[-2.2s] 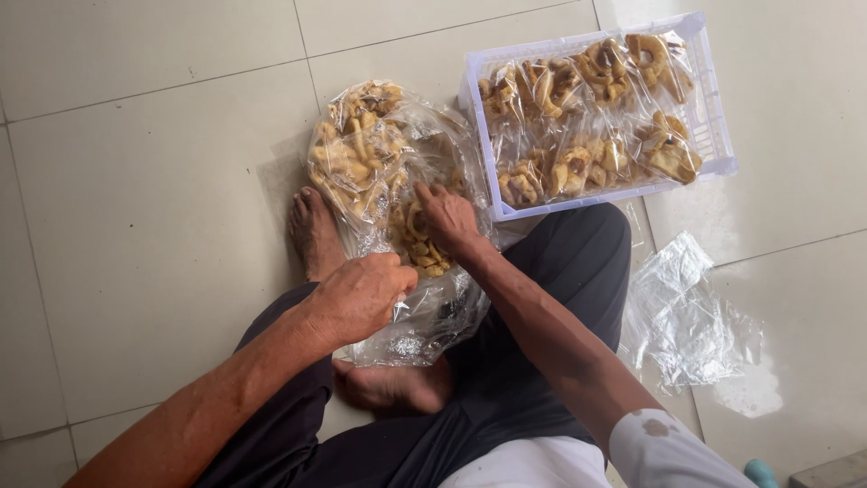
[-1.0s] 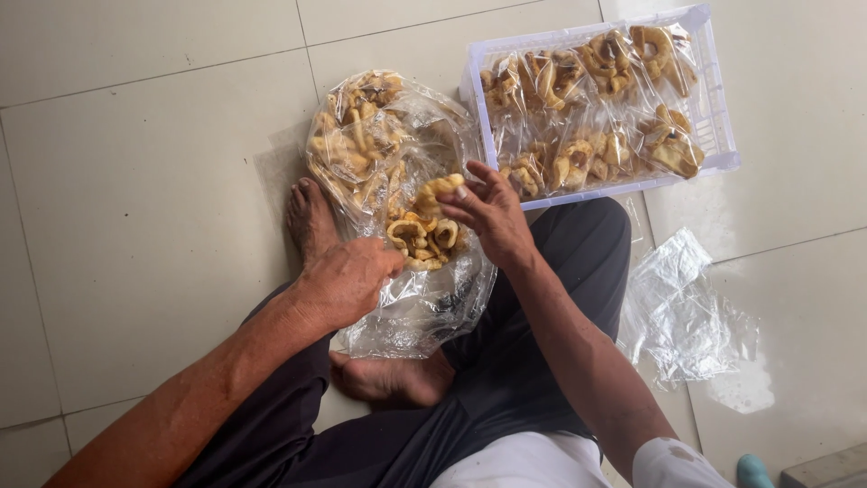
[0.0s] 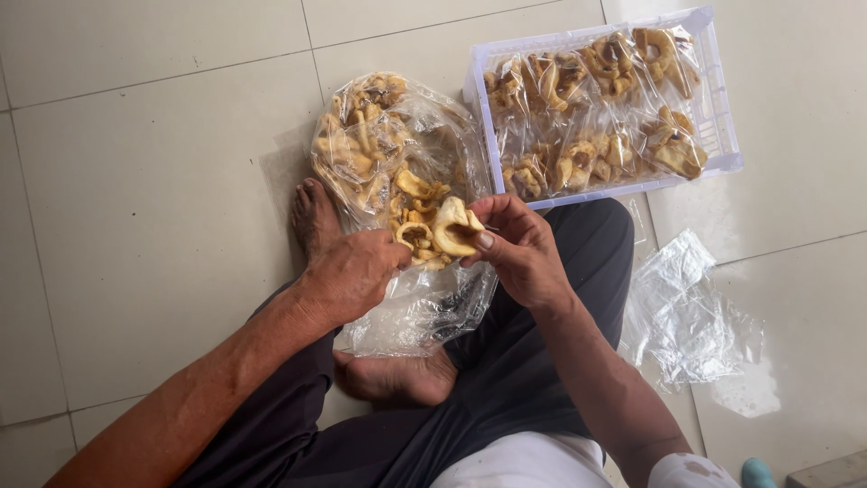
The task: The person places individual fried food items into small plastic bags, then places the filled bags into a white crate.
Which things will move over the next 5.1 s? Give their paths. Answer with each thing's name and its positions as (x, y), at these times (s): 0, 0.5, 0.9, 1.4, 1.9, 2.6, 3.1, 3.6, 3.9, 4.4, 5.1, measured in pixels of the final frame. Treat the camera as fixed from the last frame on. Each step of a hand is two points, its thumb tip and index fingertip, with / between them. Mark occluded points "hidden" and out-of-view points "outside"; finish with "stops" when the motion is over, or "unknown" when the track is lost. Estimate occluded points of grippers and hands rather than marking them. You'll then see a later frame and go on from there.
small clear plastic bag: (415, 268) (427, 268) (449, 252) (449, 260) (445, 255) (455, 251) (453, 262) (449, 261) (459, 264) (448, 271) (439, 280)
large pale curled fried piece: (457, 228) (434, 308) (411, 313) (434, 289) (450, 288) (459, 328) (447, 310) (445, 296) (443, 305) (443, 304) (484, 259)
left hand: (394, 267)/(396, 271) (408, 259)/(401, 265) (432, 264)/(417, 275) (398, 248)/(431, 212) (413, 248)/(407, 225) (421, 265)/(433, 227) (420, 235)/(440, 224) (397, 232)/(406, 193) (449, 285)/(465, 275) (428, 283)/(422, 284) (422, 279)/(421, 286)
right hand: (478, 235)/(474, 209) (442, 305)/(419, 259) (425, 307)/(420, 259) (440, 286)/(432, 269) (461, 279)/(447, 270) (474, 307)/(440, 238) (468, 292)/(436, 267) (462, 284)/(435, 268) (447, 300)/(437, 293) (446, 298)/(436, 275) (492, 294)/(503, 255)

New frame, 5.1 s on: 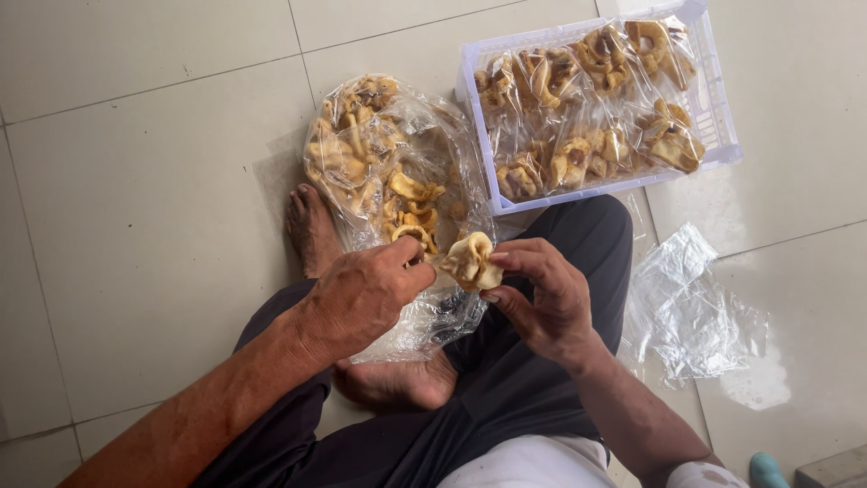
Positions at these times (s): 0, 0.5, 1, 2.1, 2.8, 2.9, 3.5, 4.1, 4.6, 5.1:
large clear plastic bag of fried food: (400, 211) (400, 211) (401, 205) (394, 196) (408, 214) (415, 220) (418, 215) (410, 226) (406, 224) (398, 220)
small clear plastic bag: (431, 279) (406, 247) (380, 244) (387, 271) (390, 269) (390, 269) (400, 256) (396, 247) (393, 256) (389, 252)
large pale curled fried piece: (471, 262) (473, 228) (444, 293) stops
left hand: (414, 279)/(413, 286) (383, 239)/(387, 245) (362, 228)/(363, 228) (371, 256)/(368, 259) (372, 258)/(369, 260) (374, 254)/(366, 260) (385, 238)/(375, 247) (377, 242)/(371, 248) (369, 253)/(366, 259) (364, 245)/(363, 252)
right hand: (485, 294)/(495, 253) (480, 250)/(486, 222) (408, 218)/(406, 197) (403, 137)/(405, 138) (406, 205)/(414, 188) (398, 204)/(400, 195) (385, 228)/(385, 199) (399, 189)/(386, 178) (392, 194)/(385, 181) (418, 196)/(418, 179)

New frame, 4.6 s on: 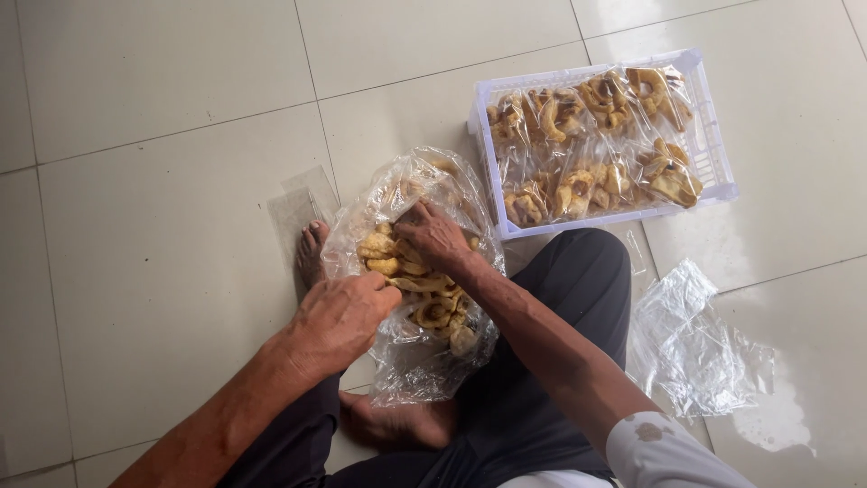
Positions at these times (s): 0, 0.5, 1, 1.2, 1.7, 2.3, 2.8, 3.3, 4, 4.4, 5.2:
small clear plastic bag: (406, 305) (402, 302) (413, 306) (412, 308) (411, 309) (416, 317) (415, 320) (416, 329) (399, 307) (400, 296) (407, 312)
long golden fried strip: (421, 283) (421, 283) (416, 284) (414, 289) (412, 287) (426, 293) (419, 297) (407, 303) (394, 310) (394, 300) hidden
short golden fried strip: hidden hidden hidden hidden hidden hidden hidden hidden hidden (421, 243) (420, 293)
left hand: (383, 302)/(380, 308) (379, 295)/(378, 302) (392, 302)/(388, 308) (393, 303)/(389, 309) (391, 299)/(399, 308) (404, 308)/(404, 320) (408, 310)/(405, 322) (407, 335)/(399, 329) (374, 307)/(370, 313) (369, 295)/(372, 301) (386, 301)/(388, 311)
right hand: (405, 239)/(399, 228) (431, 247)/(431, 230) (431, 298)/(432, 280) (431, 297)/(430, 295) (418, 328)/(414, 311) (431, 307)/(430, 299) (417, 340)/(420, 309) (416, 352)/(418, 327) (402, 250)/(416, 237) (428, 248)/(430, 242) (446, 288)/(443, 290)

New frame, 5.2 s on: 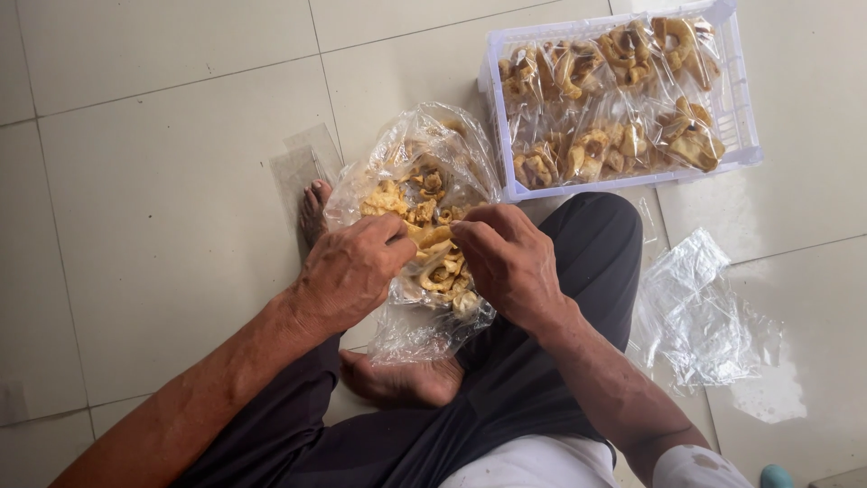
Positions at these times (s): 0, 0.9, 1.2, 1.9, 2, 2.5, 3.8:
small clear plastic bag: (417, 260) (421, 280) (417, 293) (417, 300) (422, 289) (415, 280) (424, 264)
long golden fried strip: hidden hidden (408, 299) (406, 315) (414, 304) (411, 290) (424, 275)
short golden fried strip: (431, 235) (438, 265) (427, 275) (425, 288) (432, 284) hidden hidden
small golden fried piece: hidden hidden hidden hidden hidden (424, 202) (436, 242)
left hand: (397, 249)/(398, 259) (415, 261)/(416, 264) (427, 261)/(433, 270) (430, 259)/(431, 264) (431, 263)/(426, 263) (387, 278)/(388, 286) (398, 268)/(394, 276)
right hand: (457, 229)/(454, 232) (430, 269)/(421, 250) (418, 290)/(413, 264) (430, 298)/(421, 288) (434, 292)/(431, 285) (436, 256)/(437, 241) (445, 256)/(440, 224)

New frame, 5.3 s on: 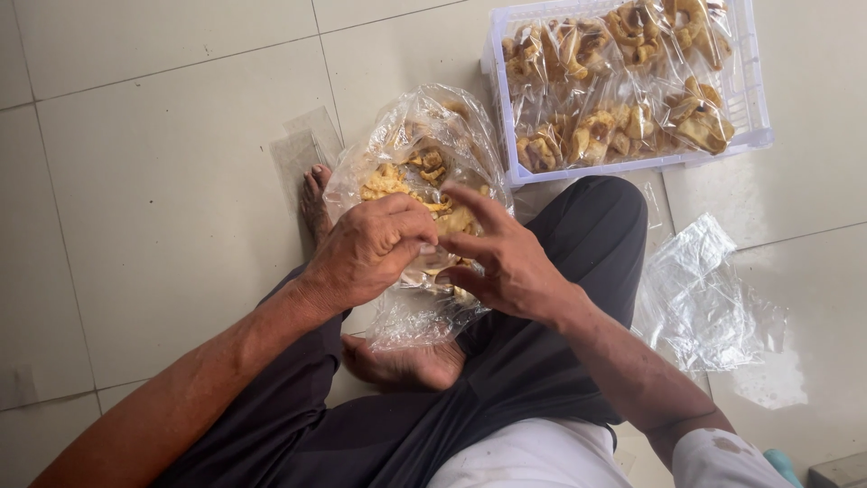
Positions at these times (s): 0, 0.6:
small clear plastic bag: (425, 263) (425, 241)
left hand: (426, 240)/(440, 248) (410, 260)/(406, 205)
right hand: (438, 271)/(440, 251) (458, 234)/(460, 240)

